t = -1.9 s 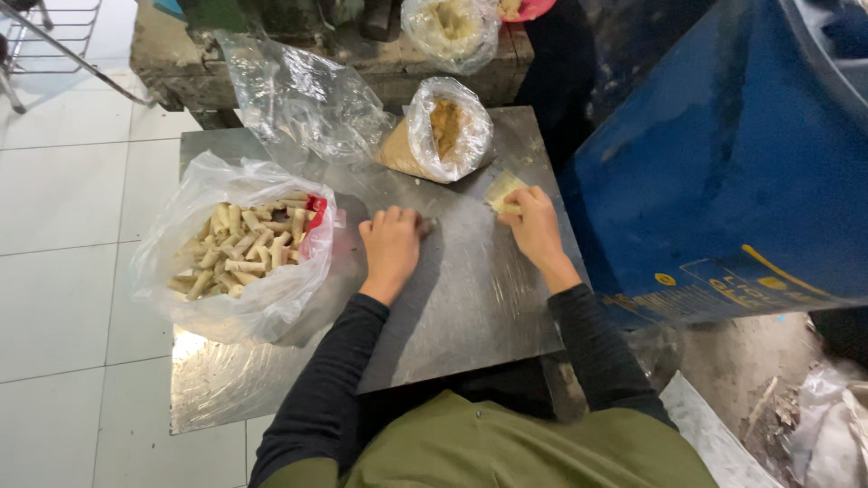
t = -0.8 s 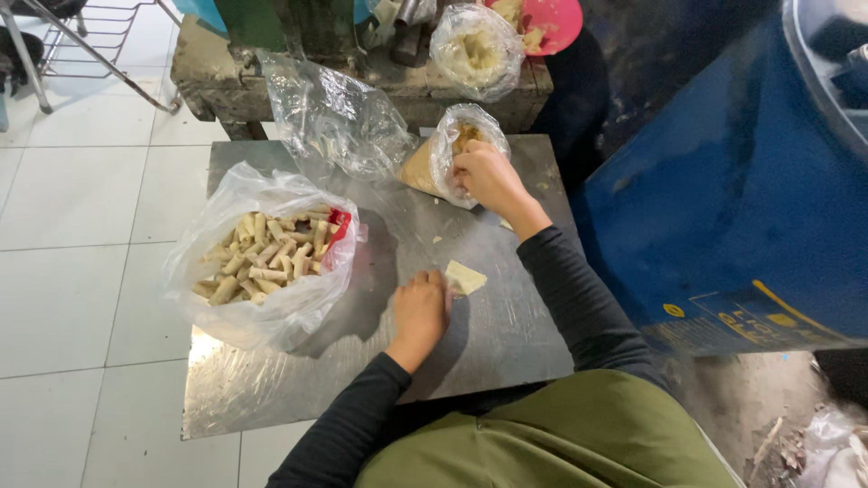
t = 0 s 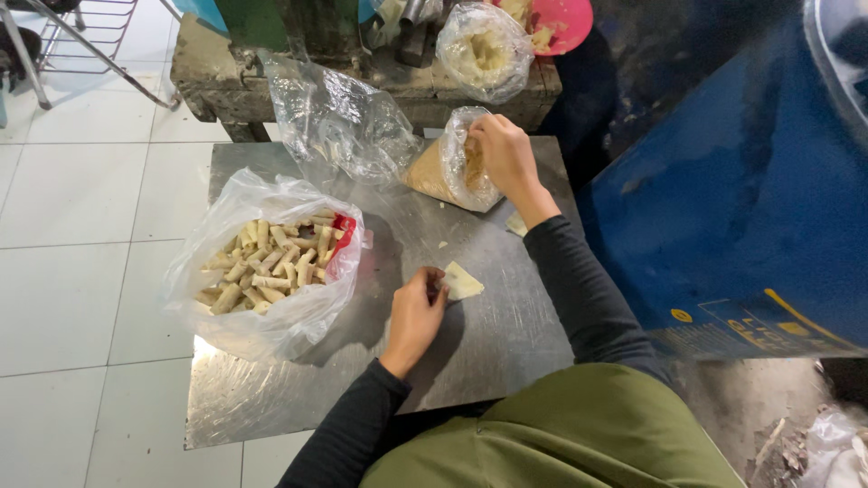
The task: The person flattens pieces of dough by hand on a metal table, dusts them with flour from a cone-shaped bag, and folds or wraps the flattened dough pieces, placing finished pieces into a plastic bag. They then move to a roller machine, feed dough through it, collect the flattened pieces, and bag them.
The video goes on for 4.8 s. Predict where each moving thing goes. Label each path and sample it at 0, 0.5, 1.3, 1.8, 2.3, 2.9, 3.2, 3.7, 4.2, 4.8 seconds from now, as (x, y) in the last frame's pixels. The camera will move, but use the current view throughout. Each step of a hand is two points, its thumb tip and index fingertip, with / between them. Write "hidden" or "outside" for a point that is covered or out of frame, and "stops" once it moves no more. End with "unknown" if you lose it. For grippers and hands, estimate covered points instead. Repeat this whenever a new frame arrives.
thin pale dough wrapper: (461, 282) (461, 281) (466, 298) (470, 299) (463, 283) (456, 280) (457, 289) (460, 280) (467, 286) (466, 267)
small clear plastic spoon: hidden (506, 163) (486, 301) (512, 193) hidden hidden hidden hidden hidden hidden
left hand: (449, 284)/(440, 274) (441, 283)/(435, 278) (448, 298)/(443, 292) (459, 301)/(457, 293) (456, 294)/(456, 289) (451, 291)/(447, 289) (450, 297)/(445, 292) (455, 288)/(455, 284) (460, 289)/(458, 288) (461, 261)/(453, 256)
right hand: (475, 131)/(476, 131) (526, 136)/(521, 140) (513, 299)/(505, 296) (548, 220)/(543, 203) (482, 291)/(487, 285) (464, 292)/(463, 287) (472, 297)/(471, 287) (469, 291)/(473, 282) (471, 284)/(474, 280) (502, 239)/(509, 232)

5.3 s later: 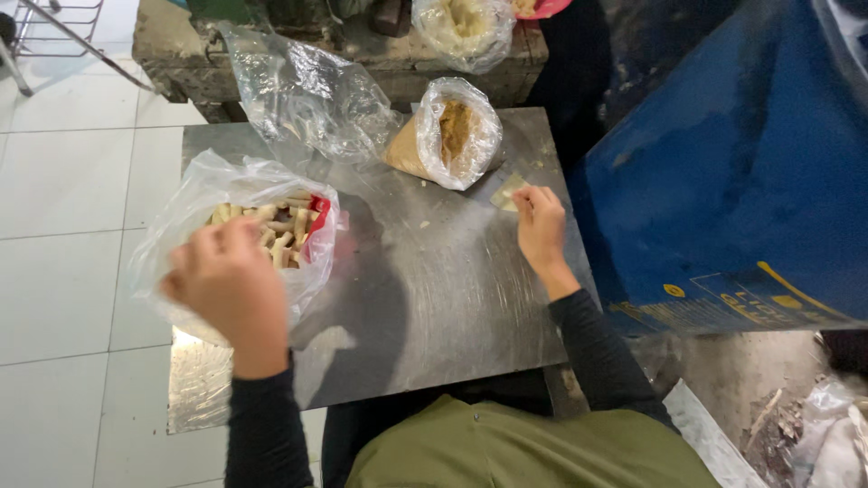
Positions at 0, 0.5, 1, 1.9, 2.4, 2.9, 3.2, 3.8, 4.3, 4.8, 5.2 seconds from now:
thin pale dough wrapper: (510, 195) (440, 270) (436, 255) (429, 252) (442, 270) (442, 273) (443, 264) (434, 260) (443, 274) (446, 262) (446, 264)
small clear plastic spoon: hidden hidden hidden (469, 187) (457, 274) (452, 155) hidden hidden hidden hidden hidden
left hand: (252, 232)/(252, 233) (410, 282)/(388, 280) (416, 259)/(408, 255) (410, 255)/(404, 248) (422, 271)/(416, 263) (425, 270)/(426, 262) (437, 272)/(433, 266) (431, 289)/(433, 276) (434, 276)/(433, 266) (440, 275)/(431, 273) (435, 267)/(431, 264)
right hand: (515, 199)/(514, 199) (468, 180)/(465, 175) (427, 120)/(429, 113) (506, 173)/(498, 173) (486, 275)/(478, 272) (481, 174)/(470, 157) (469, 218)/(472, 203) (447, 279)/(446, 265) (454, 275)/(454, 270) (450, 269)/(454, 264) (452, 266)/(458, 265)

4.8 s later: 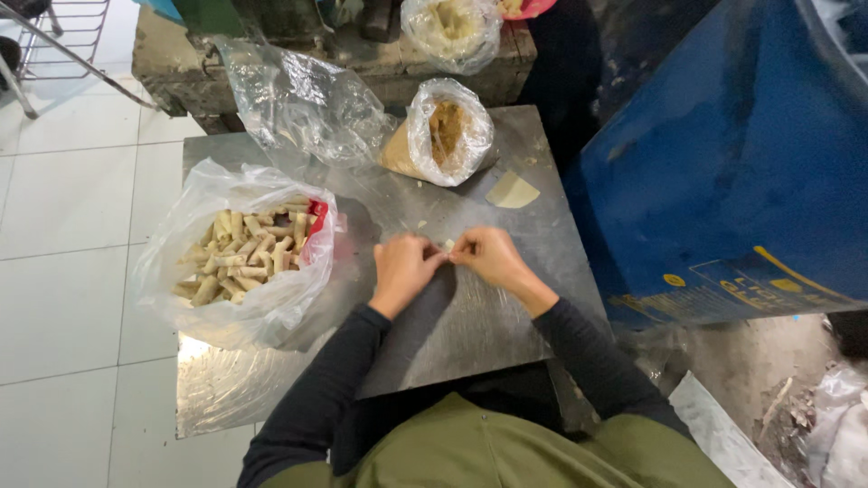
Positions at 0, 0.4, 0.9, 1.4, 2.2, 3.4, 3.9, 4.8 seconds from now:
thin pale dough wrapper: (513, 191) (513, 191) (513, 191) (491, 206) (449, 235) (419, 224) (427, 233) (442, 250)
small clear plastic spoon: hidden hidden hidden hidden hidden hidden (446, 123) (454, 254)
left hand: (442, 263)/(434, 262) (437, 254)/(433, 252) (439, 258)/(433, 255) (443, 229)/(436, 225) (269, 239)/(247, 225) (398, 223)/(390, 214) (406, 237)/(396, 226) (421, 250)/(412, 242)
right hand: (451, 256)/(455, 251) (453, 253)/(459, 251) (458, 252)/(459, 250) (489, 198)/(494, 195) (449, 241)/(452, 236) (425, 123)/(421, 121) (469, 132)/(465, 127) (484, 265)/(467, 254)

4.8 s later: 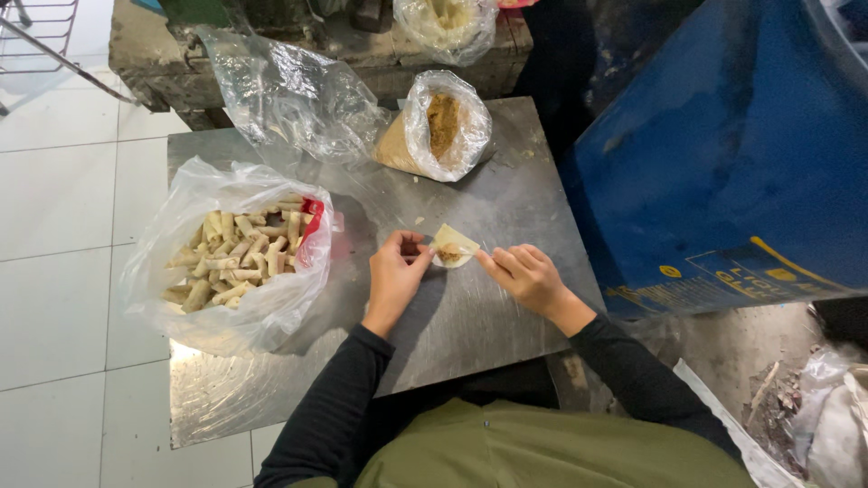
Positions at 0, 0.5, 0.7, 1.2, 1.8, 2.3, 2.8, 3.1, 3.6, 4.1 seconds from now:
small clear plastic spoon: (465, 252) (453, 130) hidden hidden hidden hidden hidden hidden hidden hidden
left hand: (430, 248)/(419, 240) (440, 253)/(433, 242) (443, 252)/(434, 241) (451, 251)/(444, 241) (444, 256)/(442, 253) (445, 258)/(453, 249) (457, 252)/(446, 250) (456, 268)/(454, 257) (449, 255)/(449, 250) (442, 232)/(427, 221)
right hand: (498, 263)/(480, 252) (475, 139)/(480, 132) (474, 200)/(478, 189) (465, 251)/(468, 242) (465, 262)/(458, 254) (467, 256)/(467, 249) (462, 251)/(466, 245) (469, 258)/(470, 255) (465, 252)/(468, 248) (458, 229)/(466, 225)

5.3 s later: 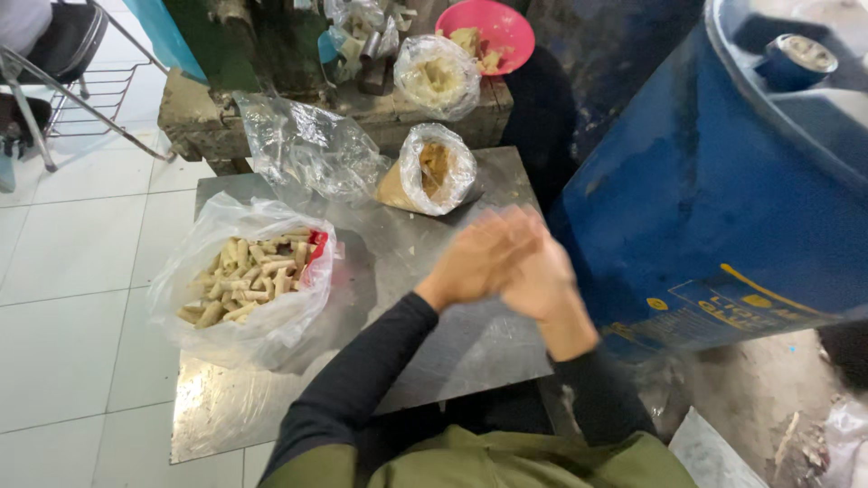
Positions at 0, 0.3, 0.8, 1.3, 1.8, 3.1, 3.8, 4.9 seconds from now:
left hand: (509, 267)/(532, 237) (533, 201)/(559, 199) (439, 287)/(443, 263) (276, 361)/(270, 343) (288, 367)/(271, 333) (309, 458)/(297, 411) outside unknown
right hand: (549, 221)/(504, 211) (557, 203)/(561, 168) (691, 295)/(686, 292) (596, 283)/(593, 281) (595, 272)/(586, 271) (621, 337)/(609, 339) (659, 385)/(664, 403) unknown

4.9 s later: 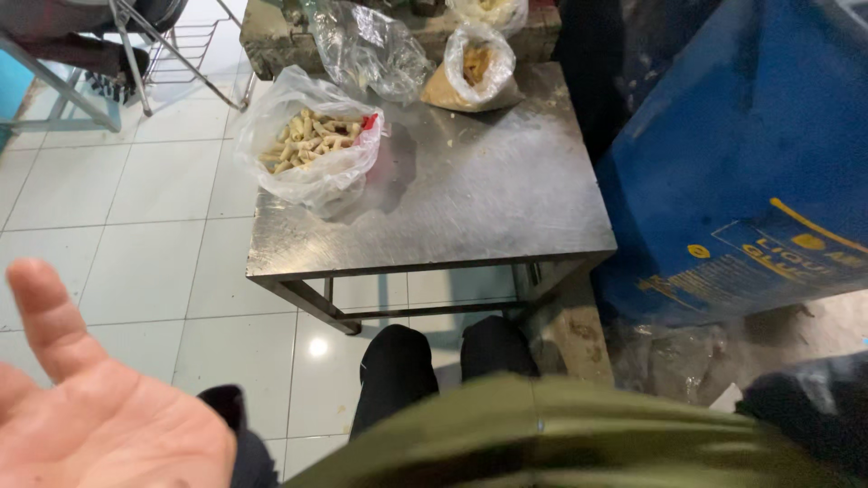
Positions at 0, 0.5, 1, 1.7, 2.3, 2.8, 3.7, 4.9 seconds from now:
empty clear plastic bag: (369, 52) (369, 52) (369, 52) (369, 52) outside (450, 78) outside outside
left hand: (74, 442)/(2, 363) outside (64, 438)/outside (357, 24)/outside outside (459, 83)/(432, 95) outside outside

